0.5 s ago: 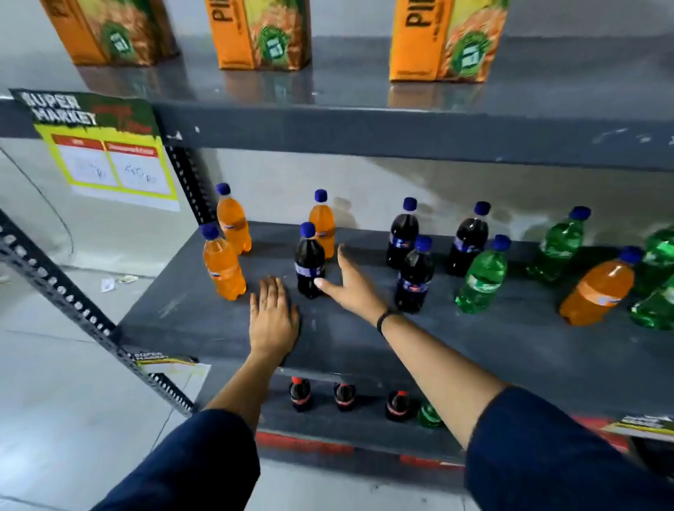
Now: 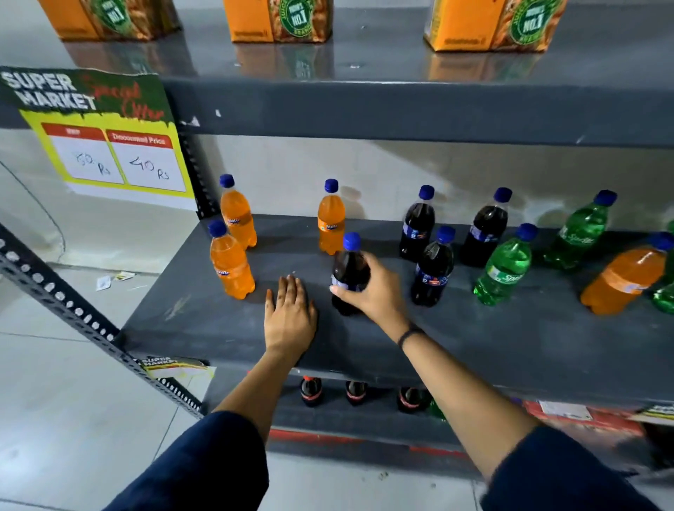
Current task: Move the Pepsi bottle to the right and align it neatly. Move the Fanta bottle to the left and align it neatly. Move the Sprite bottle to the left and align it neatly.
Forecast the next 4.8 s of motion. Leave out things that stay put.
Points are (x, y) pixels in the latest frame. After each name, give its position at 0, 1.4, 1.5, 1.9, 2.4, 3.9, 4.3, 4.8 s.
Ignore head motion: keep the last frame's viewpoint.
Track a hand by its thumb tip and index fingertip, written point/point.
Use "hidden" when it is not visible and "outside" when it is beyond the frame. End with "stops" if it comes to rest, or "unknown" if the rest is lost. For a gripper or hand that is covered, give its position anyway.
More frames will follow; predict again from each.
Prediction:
Pepsi bottle: (350, 276) (471, 303) stops
orange Fanta bottle: (626, 277) (623, 280) (615, 297) (431, 372) (336, 258) (327, 264) stops
green Sprite bottle: (504, 268) (504, 268) (504, 268) (504, 268) (504, 268) (501, 266) (603, 274) (616, 278)
left hand: (308, 300)/(294, 276) (307, 301)/(296, 279) (307, 301)/(295, 278) (306, 301)/(294, 279) (304, 300)/(292, 278) (406, 310)/(390, 286) stops
right hand: (336, 292)/(355, 265) (584, 290)/(614, 288) (576, 304)/(604, 299) (404, 388)/(426, 368) (319, 280)/(340, 265) (479, 293)/(498, 266) (574, 296)/(599, 279) (535, 339)/(551, 317)

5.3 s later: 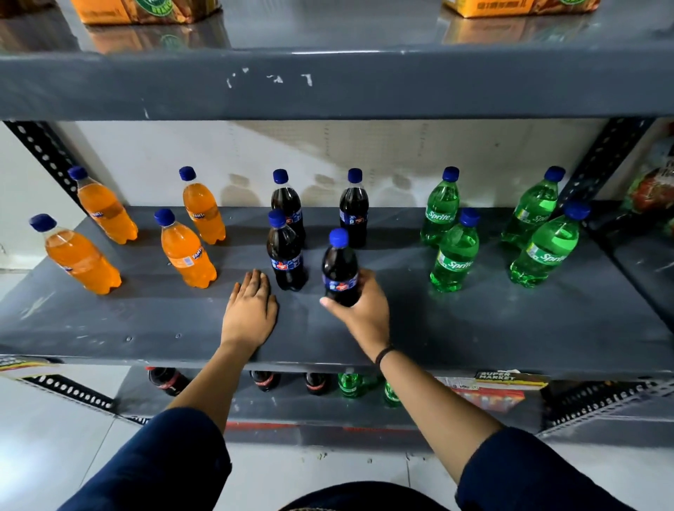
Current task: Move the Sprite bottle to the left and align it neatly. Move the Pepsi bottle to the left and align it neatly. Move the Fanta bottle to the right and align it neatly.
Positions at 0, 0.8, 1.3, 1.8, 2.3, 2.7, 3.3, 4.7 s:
Pepsi bottle: (340, 270) (362, 254) stops
green Sprite bottle: (547, 247) (547, 247) (547, 247) (547, 247) (542, 250) (560, 263) (566, 264) hidden
left hand: (270, 294)/(260, 272) (303, 286)/(279, 268) (296, 291)/(275, 273) (406, 320)/(384, 295) (461, 287)/(427, 262) (458, 287)/(429, 263) (428, 307)/(415, 283) (116, 283)/(83, 268)
right hand: (322, 302)/(345, 280) (353, 289)/(374, 267) (353, 292)/(376, 270) (490, 304)/(509, 299) (513, 281)/(539, 265) (527, 295)/(550, 279) (521, 308)/(544, 304) (170, 288)/(199, 270)

